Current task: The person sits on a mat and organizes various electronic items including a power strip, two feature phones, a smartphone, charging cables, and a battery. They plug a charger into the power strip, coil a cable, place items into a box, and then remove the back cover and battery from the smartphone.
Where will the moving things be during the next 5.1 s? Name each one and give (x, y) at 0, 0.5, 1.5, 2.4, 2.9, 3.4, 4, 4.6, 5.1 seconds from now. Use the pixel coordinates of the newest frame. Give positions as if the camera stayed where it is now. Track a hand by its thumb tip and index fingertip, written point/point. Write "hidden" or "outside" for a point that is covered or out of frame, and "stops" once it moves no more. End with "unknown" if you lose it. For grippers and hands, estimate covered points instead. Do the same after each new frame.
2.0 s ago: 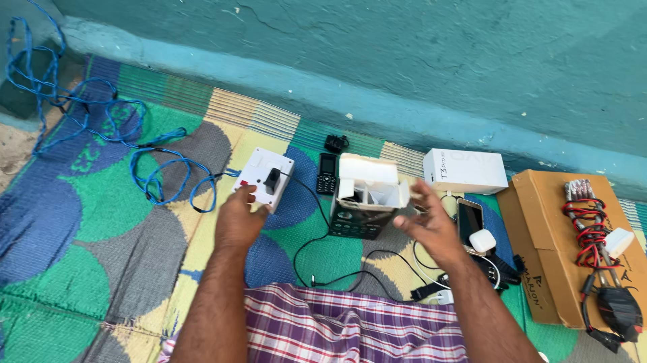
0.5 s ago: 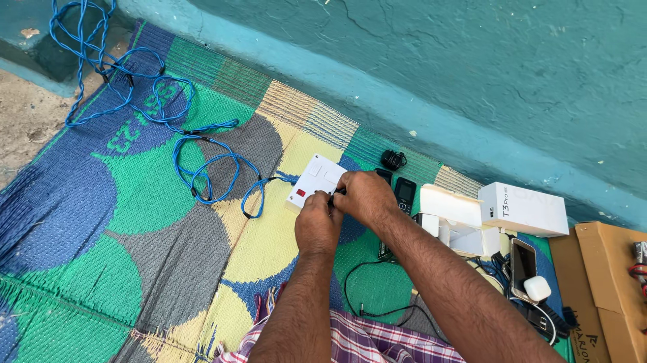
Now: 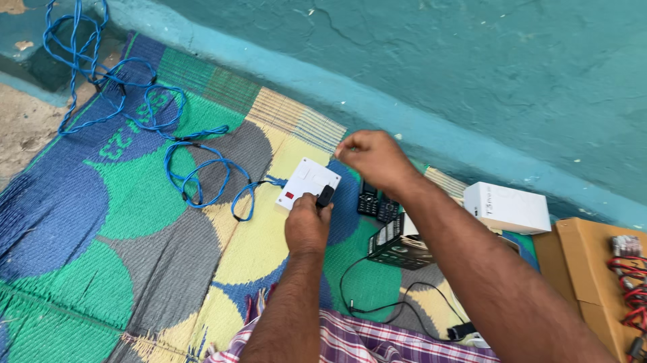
black USB cable: (349, 270) (416, 206) (473, 273) (471, 257) (434, 233) (434, 235) (402, 252) (452, 275) (466, 282)
left hand: (331, 207)/(314, 202) (403, 213)/(404, 196) (477, 262)/(493, 270) (490, 272)/(497, 275) (440, 243)/(449, 237) (436, 246)/(438, 237) (406, 219)/(407, 218) (461, 249)/(455, 243) (478, 264)/(481, 257)
right hand: (336, 152)/(335, 152) (437, 217)/(428, 205) (523, 280)/(532, 268) (505, 253)/(494, 242) (466, 266)/(465, 237) (467, 266)/(459, 245) (425, 292)/(413, 263) (494, 299)/(499, 286) (509, 274)/(509, 259)

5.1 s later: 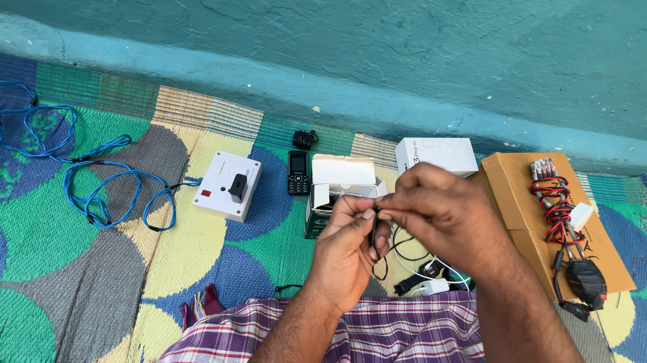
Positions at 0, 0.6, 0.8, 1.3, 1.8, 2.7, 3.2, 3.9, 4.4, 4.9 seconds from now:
black USB cable: (375, 232) (395, 213) (386, 207) (353, 208) (320, 223) (396, 218) (361, 206) (342, 223) (377, 216) (385, 212)
left hand: (368, 213)/(371, 206) (391, 224)/(390, 217) (381, 216)/(379, 209) (342, 193)/(354, 184) (298, 180)/(306, 173) (406, 232)/(424, 212) (361, 200)/(373, 179) (320, 186)/(331, 185) (352, 209)/(398, 204) (392, 220)/(405, 219)
right hand: (386, 216)/(384, 202) (409, 188)/(398, 180) (402, 183)/(395, 173) (378, 232)/(368, 210) (346, 285)/(336, 258) (411, 179)/(414, 171) (387, 210)/(382, 199) (367, 267)/(357, 249) (417, 253)/(396, 245) (409, 196)/(413, 188)

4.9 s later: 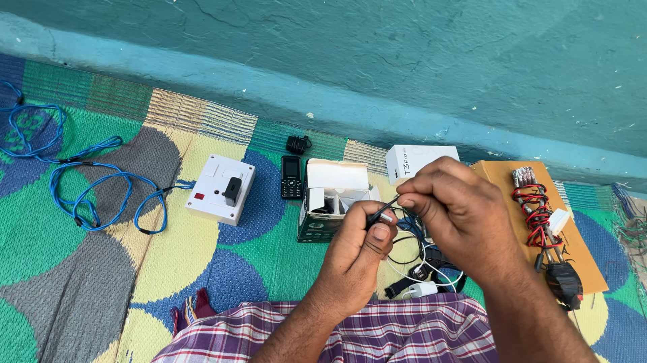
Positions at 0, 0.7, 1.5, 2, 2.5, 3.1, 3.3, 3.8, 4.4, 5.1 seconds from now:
black USB cable: (378, 215) (331, 219) (387, 234) (353, 220) (332, 224) (335, 216) (370, 230) (368, 231) (351, 222) (360, 213)
left hand: (385, 222)/(396, 222) (308, 188)/(322, 195) (373, 236)/(404, 237) (374, 220)/(373, 219) (303, 193)/(325, 198) (304, 201)/(350, 183) (347, 255)/(390, 213) (389, 236)/(392, 186) (348, 212)/(361, 193) (343, 201)/(361, 189)
right hand: (401, 199)/(404, 191) (364, 246)/(357, 227) (409, 233)/(407, 222) (395, 203)/(397, 195) (357, 241)/(348, 223) (374, 326)/(351, 299) (403, 247)/(392, 238) (402, 200)/(401, 195) (395, 213)/(387, 199) (381, 225)/(380, 219)

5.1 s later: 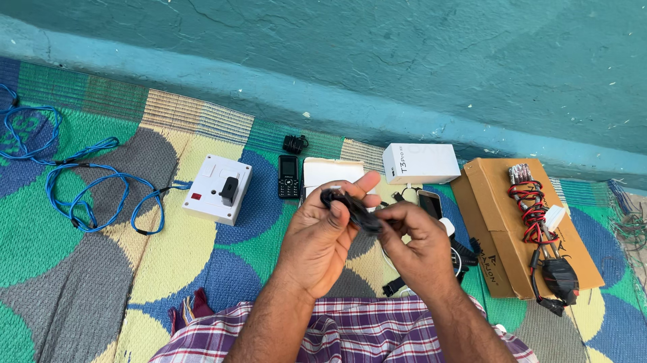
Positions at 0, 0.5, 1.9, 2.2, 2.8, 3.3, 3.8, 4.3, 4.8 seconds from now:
black USB cable: (356, 213) (392, 242) (359, 226) (372, 226) (405, 241) (413, 255) (368, 205) (427, 258) (376, 209)
left hand: (338, 202)/(357, 189) (398, 241)/(406, 205) (351, 210)/(355, 203) (354, 216)/(366, 215) (392, 249)/(403, 226) (390, 252)/(396, 238) (347, 211)/(351, 192) (384, 259)/(399, 250) (342, 216)/(358, 203)
right hand: (378, 225)/(377, 219) (449, 176)/(445, 171) (395, 271)/(409, 209) (366, 247)/(376, 214) (398, 251)/(391, 229) (450, 219)/(438, 209) (374, 257)/(370, 254) (439, 182)/(434, 183) (425, 258)/(412, 248)

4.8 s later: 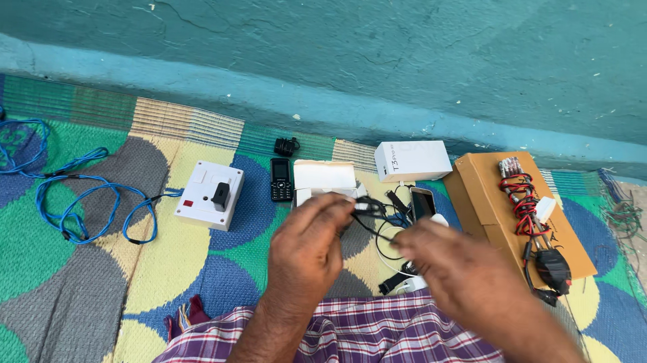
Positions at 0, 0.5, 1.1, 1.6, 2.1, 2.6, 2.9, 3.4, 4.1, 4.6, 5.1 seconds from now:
black USB cable: (368, 210) (374, 212) (396, 230) (392, 221) (389, 219) (403, 218) (416, 229) (413, 242) (410, 251) (381, 241) (290, 266)
left hand: (335, 218)/(350, 204) (348, 221)/(351, 207) (373, 240)/(369, 225) (376, 241)/(372, 237) (379, 233)/(381, 214) (387, 237)/(391, 220) (393, 251)/(403, 237) (398, 258)/(405, 240) (409, 269)/(405, 251) (385, 254)/(377, 226) (191, 222)/(182, 222)
right hand: (418, 256)/(405, 247) (360, 258)/(360, 253) (386, 229)/(378, 215) (419, 237)/(413, 224) (417, 252)/(414, 232) (428, 241)/(425, 224) (427, 248)/(435, 211) (417, 242)/(432, 236) (430, 228)/(429, 209) (404, 245)/(398, 217) (287, 260)/(278, 240)

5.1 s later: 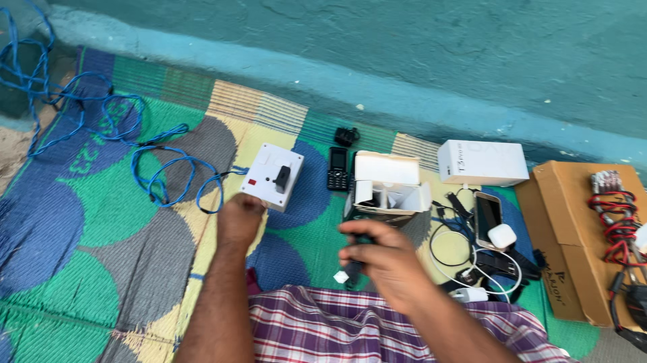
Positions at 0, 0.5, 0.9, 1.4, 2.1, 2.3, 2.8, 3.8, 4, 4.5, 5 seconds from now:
black USB cable: (357, 257) (307, 187) (305, 185) (305, 184) (350, 232) (434, 223) (437, 216) (451, 251) (452, 248) (455, 245) hidden
black charger adapter: (282, 177) (293, 179) (292, 177) (293, 177) (325, 226) (429, 167) (419, 202) (420, 248) (421, 246) (424, 237) (405, 240)
open dark box with white flaps: (385, 198) (385, 198) (385, 198) (385, 198) (385, 198) (385, 198) (381, 208) (392, 222) (384, 239) (390, 248) (391, 241)
left hand: (266, 204)/(259, 203) (277, 192)/(282, 208) (275, 192)/(281, 204) (274, 191)/(280, 204) (276, 185)/(271, 199) (309, 179)/(304, 180) (374, 211)/(374, 201) (391, 229)/(397, 215) (394, 229)/(401, 213) (388, 228)/(390, 221) (385, 224)/(394, 219)
right hand: (356, 250)/(347, 230) (281, 193)/(294, 167) (278, 190)/(289, 170) (277, 188)/(287, 168) (331, 235)/(337, 194) (425, 190)/(442, 150) (414, 220)/(428, 191) (423, 270)/(418, 233) (427, 270)/(418, 233) (423, 257)/(421, 223) (421, 255)/(417, 233)

